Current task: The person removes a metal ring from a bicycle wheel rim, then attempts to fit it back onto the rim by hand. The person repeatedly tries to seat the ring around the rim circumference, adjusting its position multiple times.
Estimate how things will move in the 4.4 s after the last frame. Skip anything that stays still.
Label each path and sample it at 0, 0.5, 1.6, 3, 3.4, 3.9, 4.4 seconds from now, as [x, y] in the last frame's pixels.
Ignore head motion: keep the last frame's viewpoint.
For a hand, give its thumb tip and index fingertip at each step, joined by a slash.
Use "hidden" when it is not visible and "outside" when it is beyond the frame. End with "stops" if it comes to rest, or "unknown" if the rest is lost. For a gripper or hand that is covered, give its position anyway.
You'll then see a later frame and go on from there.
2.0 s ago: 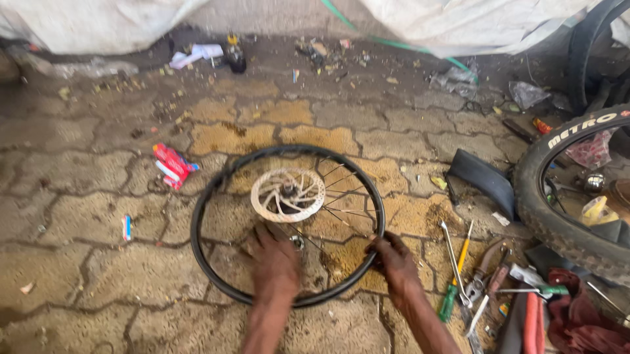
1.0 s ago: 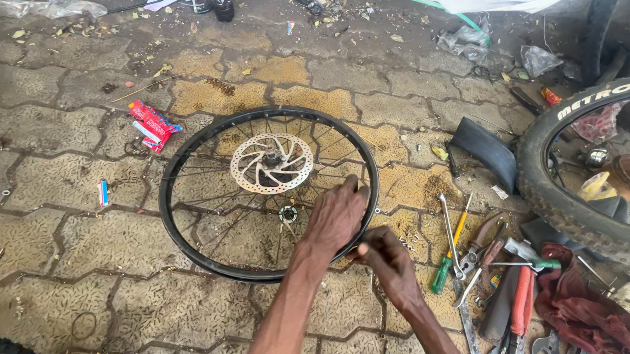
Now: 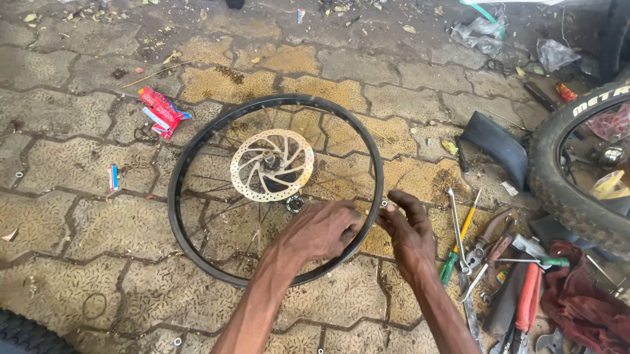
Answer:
left hand: [337, 231]/[345, 231] [361, 220]/[366, 209] [362, 206]/[360, 185] [334, 236]/[354, 223] [342, 230]/[357, 223] [320, 245]/[340, 241] [327, 244]/[342, 232]
right hand: [389, 212]/[389, 197] [376, 223]/[376, 214] [372, 220]/[373, 215] [375, 219]/[376, 215] [371, 218]/[373, 215] stops

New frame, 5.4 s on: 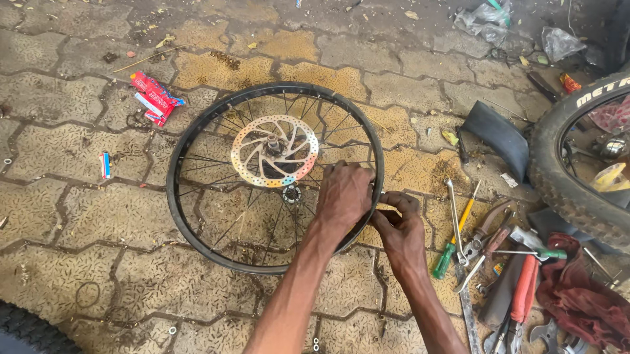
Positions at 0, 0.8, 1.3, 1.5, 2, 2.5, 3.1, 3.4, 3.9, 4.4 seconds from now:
left hand: [369, 190]/[368, 180] [370, 196]/[366, 193] [365, 186]/[370, 173] [333, 191]/[332, 181] [346, 224]/[335, 228] [348, 221]/[339, 210] [356, 217]/[343, 206] [353, 217]/[344, 206] [343, 215]/[334, 217] [336, 219]/[336, 219]
right hand: [371, 215]/[374, 205] [374, 217]/[374, 215] [368, 220]/[374, 207] [374, 219]/[376, 216] [368, 219]/[370, 207] [373, 208]/[377, 207] [371, 216]/[376, 210] [371, 214]/[376, 205] [393, 226]/[393, 225] [375, 202]/[375, 194]

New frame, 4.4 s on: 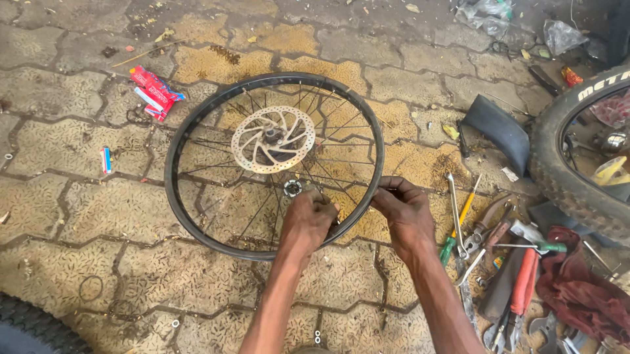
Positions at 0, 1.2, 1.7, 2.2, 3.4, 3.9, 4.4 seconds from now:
black spoked bicycle wheel with brake disc: [274, 166] [274, 167] [270, 167] [271, 168] [277, 145] [214, 75] [230, 86]
round silver spoke key: [292, 188] [292, 188] [292, 188] [292, 188] [292, 188] [292, 188] [250, 216]
left hand: [335, 213]/[335, 213] [327, 219]/[325, 216] [314, 223]/[316, 219] [315, 223]/[316, 219] [196, 144]/[164, 98] [145, 25]/outside outside
right hand: [374, 196]/[374, 188] [378, 181]/[377, 179] [370, 194]/[374, 180] [377, 172]/[378, 168] [318, 280]/[319, 284] [278, 220]/[295, 183] [273, 219]/[272, 213]

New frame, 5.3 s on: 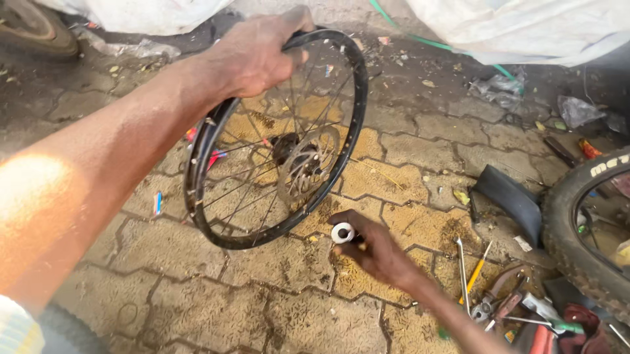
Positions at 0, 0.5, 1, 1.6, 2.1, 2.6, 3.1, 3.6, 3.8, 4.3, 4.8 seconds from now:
black spoked bicycle wheel with brake disc: [280, 143] [267, 137] [268, 145] [297, 119] [286, 145] [285, 140] [281, 141] stops
round silver spoke key: [342, 233] [322, 240] [285, 135] [317, 175] [297, 173] [284, 167] [257, 156] [279, 90] [267, 82] [266, 89] [269, 79]
left hand: [299, 50]/[301, 43] [292, 37]/[285, 23] [301, 74]/[318, 34] [297, 96]/[320, 50] [291, 74]/[286, 73] [283, 60]/[279, 74] [282, 59]/[279, 75] [273, 50]/[279, 72] [273, 55]/[284, 69] [278, 67]/[289, 74] [278, 66]/[285, 71]
right hand: [334, 247]/[327, 227] [385, 257]/[373, 229] [320, 149]/[335, 121] [338, 186]/[361, 155] [320, 192]/[345, 159] [321, 183]/[329, 161] [313, 189]/[325, 156] [290, 107]/[316, 88] [279, 98]/[306, 76] [306, 79]/[299, 77] [313, 81]/[291, 100]

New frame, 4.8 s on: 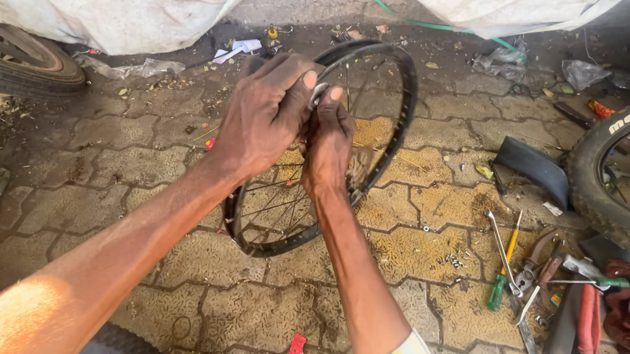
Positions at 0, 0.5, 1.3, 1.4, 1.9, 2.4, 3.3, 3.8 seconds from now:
left hand: [312, 80]/[315, 83] [315, 84]/[320, 87] [307, 86]/[313, 82] [306, 83]/[313, 79] [305, 82]/[314, 78] [305, 79]/[307, 85] [302, 73]/[314, 79] [300, 71]/[312, 76]
right hand: [335, 88]/[313, 110] [332, 79]/[312, 91] [324, 92]/[312, 88] [322, 92]/[315, 86] [324, 99]/[314, 95] [325, 97]/[319, 93] [336, 96]/[311, 93] [318, 103]/[304, 92]

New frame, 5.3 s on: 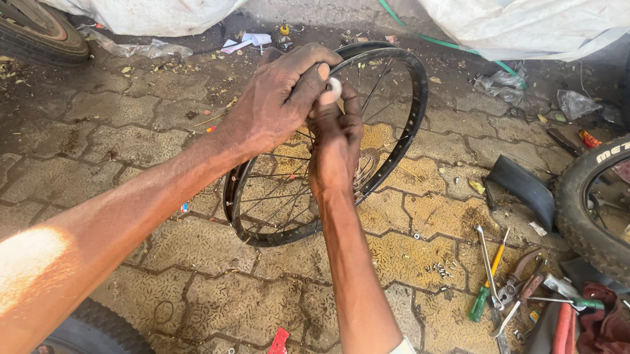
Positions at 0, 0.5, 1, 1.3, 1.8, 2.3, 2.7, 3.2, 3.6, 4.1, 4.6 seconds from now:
round silver spoke key: [333, 88] [331, 93] [329, 93] [325, 89] [330, 88] [354, 92] [355, 82] stops
right hand: [321, 97]/[329, 82] [336, 88]/[327, 78] [337, 88]/[326, 83] [320, 105]/[330, 84] [335, 94]/[323, 84] [350, 96]/[356, 87] [358, 87]/[361, 74] [380, 85]/[366, 84] [345, 91]/[367, 72] [350, 92]/[361, 81] [352, 91]/[363, 78]

